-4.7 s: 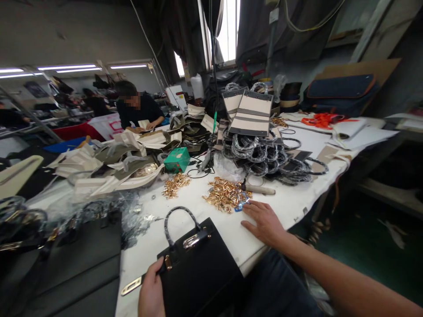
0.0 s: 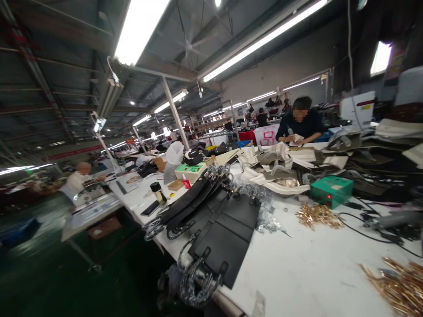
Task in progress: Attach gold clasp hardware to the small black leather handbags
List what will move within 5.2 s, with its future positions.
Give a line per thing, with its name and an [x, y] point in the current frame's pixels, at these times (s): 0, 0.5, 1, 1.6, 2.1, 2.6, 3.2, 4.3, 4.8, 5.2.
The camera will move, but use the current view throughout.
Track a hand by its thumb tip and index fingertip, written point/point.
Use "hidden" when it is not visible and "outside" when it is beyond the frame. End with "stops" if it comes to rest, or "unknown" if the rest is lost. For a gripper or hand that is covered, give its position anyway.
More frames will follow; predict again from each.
flat black leather handbag panel: [228, 234] [228, 234] [228, 234] [228, 234] [228, 234] [228, 234] [228, 234] [226, 235] [264, 246] [317, 298]

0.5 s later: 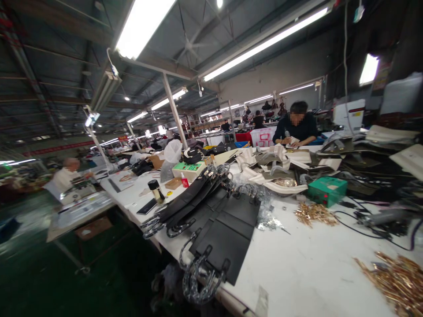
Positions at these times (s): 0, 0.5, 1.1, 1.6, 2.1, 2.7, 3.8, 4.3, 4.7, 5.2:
flat black leather handbag panel: [228, 232] [228, 232] [228, 232] [228, 232] [228, 232] [228, 232] [226, 232] [268, 241] [318, 289] [326, 289]

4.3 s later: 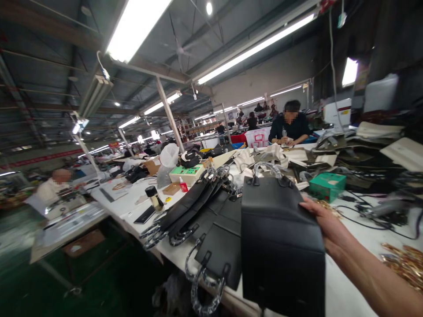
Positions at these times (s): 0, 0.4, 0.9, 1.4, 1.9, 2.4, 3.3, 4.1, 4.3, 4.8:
flat black leather handbag panel: [281, 242] [338, 288] [344, 288] stops
right hand: [300, 206]/[295, 197] [388, 285]/[373, 269] outside outside outside outside outside outside outside unknown

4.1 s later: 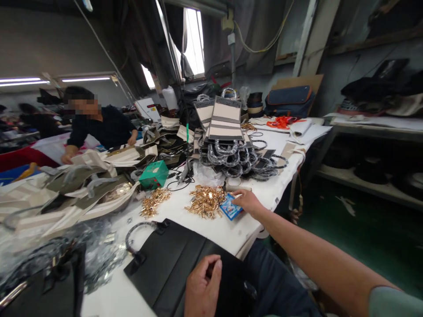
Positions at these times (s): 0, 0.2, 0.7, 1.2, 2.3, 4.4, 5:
flat black leather handbag panel: [180, 266] [180, 266] [180, 266] [180, 266] [180, 266] [194, 300] [200, 300]
small blue packet: [231, 207] [241, 203] [272, 192] [267, 191] hidden hidden hidden
left hand: [222, 262]/[222, 260] [230, 250]/[228, 249] [259, 175]/[257, 177] [248, 166]/[252, 168] [255, 171]/[255, 172] [169, 278]/[168, 274] [164, 280]/[154, 276]
right hand: [233, 200]/[233, 197] [246, 199]/[243, 193] [276, 188]/[273, 188] [271, 188]/[268, 187] [268, 188]/[265, 190] [192, 267]/[184, 260] [186, 214]/[190, 212]

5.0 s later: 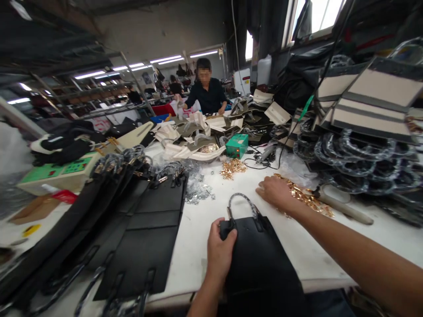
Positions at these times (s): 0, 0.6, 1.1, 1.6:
flat black leather handbag panel: [259, 269] [254, 268] [259, 287] [254, 278]
gold clasp plate: hidden hidden [211, 244] [207, 257]
left hand: [235, 229]/[226, 220] [239, 236]/[233, 239] [230, 239]/[230, 236] [226, 242]/[225, 233]
right hand: [258, 190]/[261, 190] [247, 224]/[247, 219] [246, 231]/[245, 225] [242, 241]/[242, 237]

